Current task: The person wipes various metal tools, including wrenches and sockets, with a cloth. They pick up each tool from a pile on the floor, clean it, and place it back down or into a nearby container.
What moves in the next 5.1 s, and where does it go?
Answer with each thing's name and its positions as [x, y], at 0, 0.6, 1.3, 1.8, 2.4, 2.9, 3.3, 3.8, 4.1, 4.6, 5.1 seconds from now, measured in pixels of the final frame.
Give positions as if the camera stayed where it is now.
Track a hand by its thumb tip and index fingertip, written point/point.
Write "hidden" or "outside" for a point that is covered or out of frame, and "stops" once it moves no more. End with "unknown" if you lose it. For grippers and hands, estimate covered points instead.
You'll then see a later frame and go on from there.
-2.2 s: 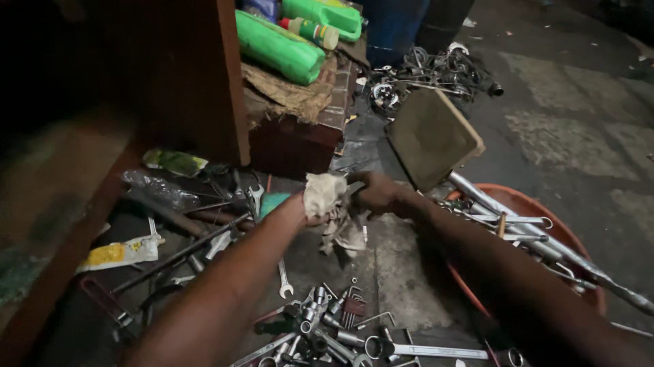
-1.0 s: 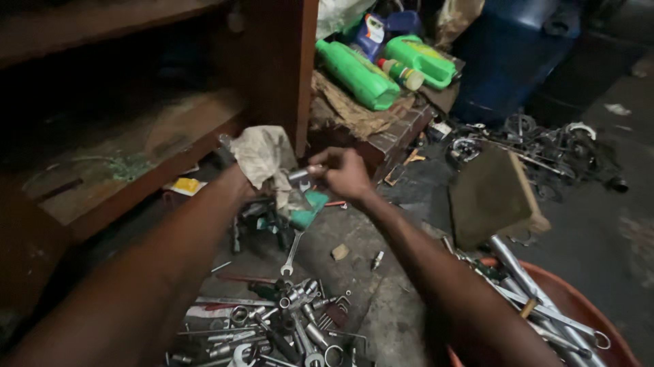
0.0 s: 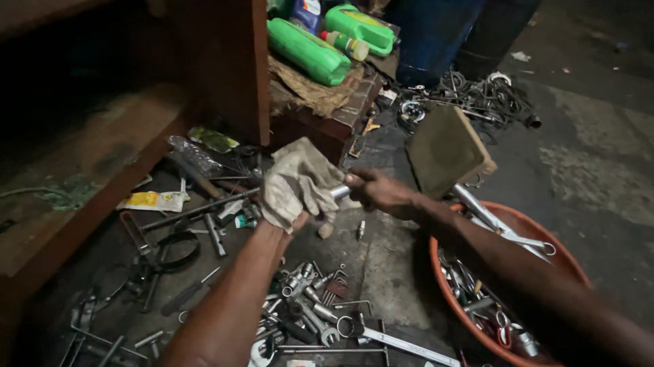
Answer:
dirty off-white cloth: [299, 183] [302, 208] [291, 208] [264, 218] [251, 224] [250, 230] [242, 237] [245, 232] [258, 229] [306, 222] [300, 225]
left hand: [324, 189]/[324, 188] [301, 203]/[322, 194] [308, 191]/[317, 186] [278, 200]/[284, 193] [269, 225]/[266, 215] [241, 206]/[257, 197] [235, 212]/[249, 202] [241, 207]/[252, 201] [261, 206]/[272, 206] [310, 193]/[318, 199] [307, 200]/[311, 208]
right hand: [345, 177]/[346, 190] [344, 213]/[338, 202] [455, 201]/[466, 196] [386, 234]/[375, 229] [317, 277]/[305, 266] [310, 284]/[302, 272] [305, 284]/[302, 276] [296, 298]/[301, 280] [314, 231]/[320, 230] [330, 214]/[334, 195] [344, 229]/[346, 206]

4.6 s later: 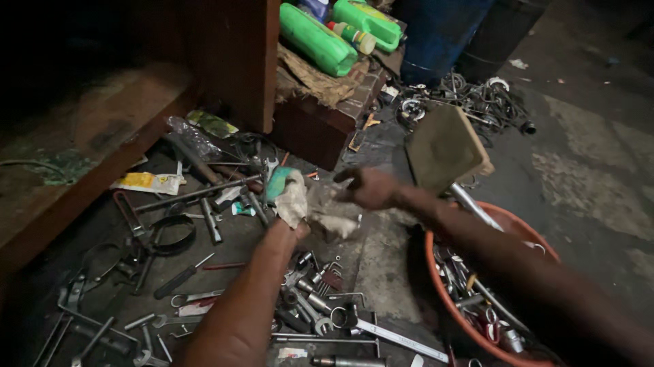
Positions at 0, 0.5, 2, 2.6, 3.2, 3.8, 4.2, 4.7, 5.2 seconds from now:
dirty off-white cloth: [307, 206] [300, 208] [295, 209] [289, 202] [291, 206] [275, 209] [243, 221] stops
short chrome socket: hidden hidden [326, 215] [390, 202] [413, 249] [413, 249] [318, 218] [317, 221] [315, 224]
left hand: [311, 176]/[319, 182] [308, 183]/[312, 192] [310, 182]/[316, 190] [296, 185]/[304, 187] [296, 190]/[306, 188] [281, 193]/[292, 188] [248, 212]/[261, 207] [263, 218]/[258, 207] [264, 228]/[256, 212]
right hand: [333, 197]/[336, 179] [345, 213]/[348, 190] [342, 220]/[332, 225] [383, 201]/[396, 207] [420, 228]/[427, 224] [374, 246]/[360, 227] [318, 230]/[322, 227] [312, 252]/[307, 246] [316, 240]/[316, 235]

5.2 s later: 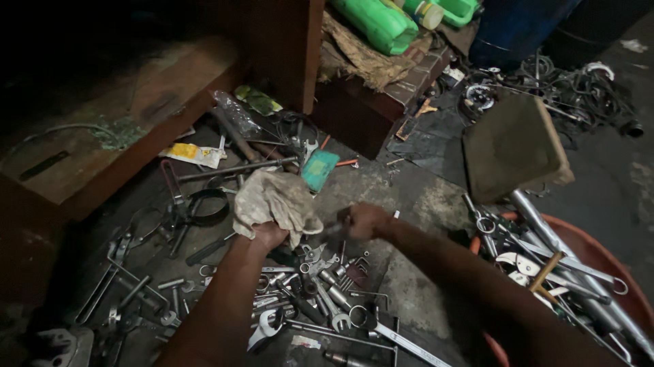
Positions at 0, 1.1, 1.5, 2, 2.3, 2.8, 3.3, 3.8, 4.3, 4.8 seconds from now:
dirty off-white cloth: [274, 203] [331, 210] [327, 206] [327, 203] [315, 204] [311, 193] [291, 197] [279, 211] [322, 233] [334, 232]
short chrome socket: [343, 215] [380, 208] hidden hidden hidden hidden hidden hidden hidden hidden
left hand: [291, 211]/[287, 194] [334, 188]/[349, 189] [342, 179]/[355, 179] [336, 176]/[353, 181] [327, 176]/[343, 182] [295, 174]/[318, 176] [299, 157]/[309, 160] [286, 177]/[294, 179] [335, 211]/[339, 215] [346, 206]/[350, 210]
right hand: [341, 231]/[343, 227] [370, 217]/[374, 205] [333, 209]/[347, 196] [451, 227]/[455, 230] [529, 259]/[536, 257] [437, 247]/[438, 245] [359, 255]/[353, 251] [359, 278]/[345, 270] [344, 175]/[352, 191] [373, 245]/[384, 236]

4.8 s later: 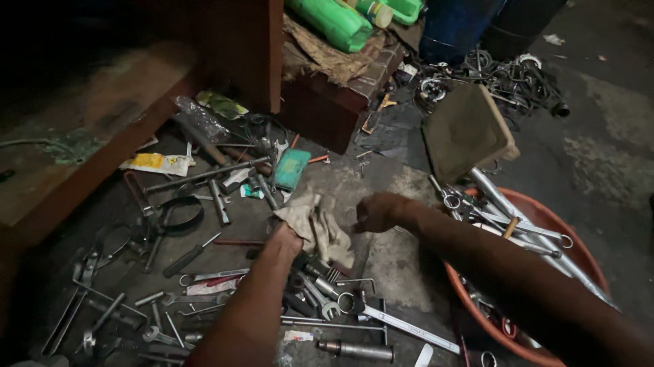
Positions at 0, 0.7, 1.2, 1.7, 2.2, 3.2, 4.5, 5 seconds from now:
dirty off-white cloth: [316, 224] [311, 222] [306, 229] [304, 224] [322, 219] [315, 210] [238, 219] [246, 232]
small chrome socket: [307, 203] [318, 205] [320, 211] [329, 214] [351, 205] hidden hidden hidden
left hand: [325, 198]/[329, 202] [324, 196]/[329, 199] [324, 205]/[329, 209] [326, 205]/[330, 209] [343, 197]/[347, 202] [321, 178]/[328, 184] [234, 194]/[244, 196] [248, 205]/[256, 208]
right hand: [355, 232]/[363, 223] [363, 238]/[371, 230] [356, 228]/[353, 214] [326, 223]/[325, 207] [356, 206]/[356, 209] [447, 223]/[465, 221] [319, 239]/[331, 231] [318, 225]/[319, 222]

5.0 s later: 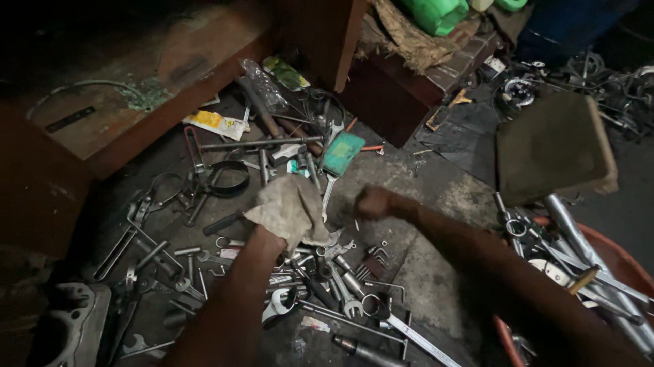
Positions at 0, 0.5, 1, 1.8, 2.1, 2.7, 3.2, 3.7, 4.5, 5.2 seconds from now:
dirty off-white cloth: [290, 210] [335, 214] [370, 211] [350, 201] [354, 201] [365, 218] [369, 215] [355, 214] [255, 191] [209, 208]
thin metal bit: [357, 223] hidden hidden hidden hidden [397, 200] [411, 213] hidden hidden hidden
open-ended steel wrench: [327, 197] [327, 197] [327, 197] [327, 197] [327, 197] [327, 197] [327, 197] [327, 197] [327, 197] [311, 215]
left hand: [296, 183]/[304, 188] [340, 188]/[345, 193] [370, 180]/[385, 184] [373, 181]/[380, 186] [380, 188]/[384, 192] [390, 211]/[385, 212] [385, 219]/[384, 217] [368, 223]/[373, 206] [272, 195]/[267, 184] [200, 179]/[215, 175]
right hand: [361, 216]/[363, 213] [404, 224]/[405, 218] [431, 246]/[431, 239] [413, 242]/[412, 228] [397, 212]/[406, 191] [406, 192]/[407, 201] [423, 206]/[423, 219] [508, 247]/[515, 250] [418, 218]/[418, 201] [319, 213]/[321, 212]

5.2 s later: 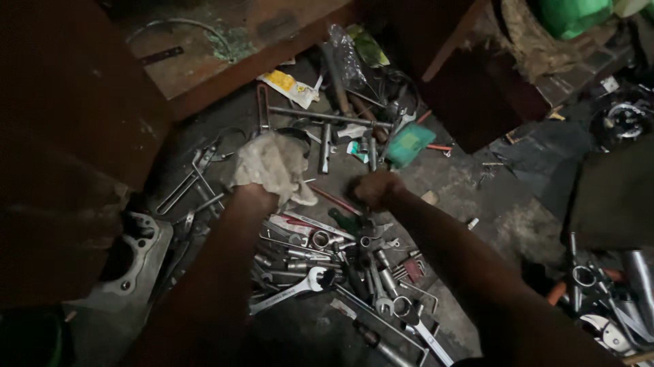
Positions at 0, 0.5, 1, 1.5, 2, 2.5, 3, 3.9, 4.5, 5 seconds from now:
dirty off-white cloth: [272, 168] [276, 166] [295, 189] [261, 179] [242, 156] [281, 165] [294, 177] [288, 334] [284, 232] [350, 279]
open-ended steel wrench: [366, 199] [355, 171] [295, 225] hidden hidden hidden hidden [384, 344] [341, 342] outside
left hand: [270, 137]/[285, 135] [270, 135]/[293, 138] [274, 143]/[279, 156] [224, 114]/[257, 141] [186, 116]/[219, 130] [281, 124]/[309, 131] [298, 146]/[310, 157] [316, 297]/[322, 309] [312, 214]/[336, 210] [377, 255]/[379, 259]
right hand: [370, 198]/[372, 197] [353, 139]/[356, 102] [278, 112]/[286, 134] [278, 153]/[299, 160] [241, 181]/[268, 168] [286, 224]/[299, 212] [325, 236]/[343, 233] [361, 176]/[356, 187] [334, 327]/[339, 304] [480, 280]/[481, 269]

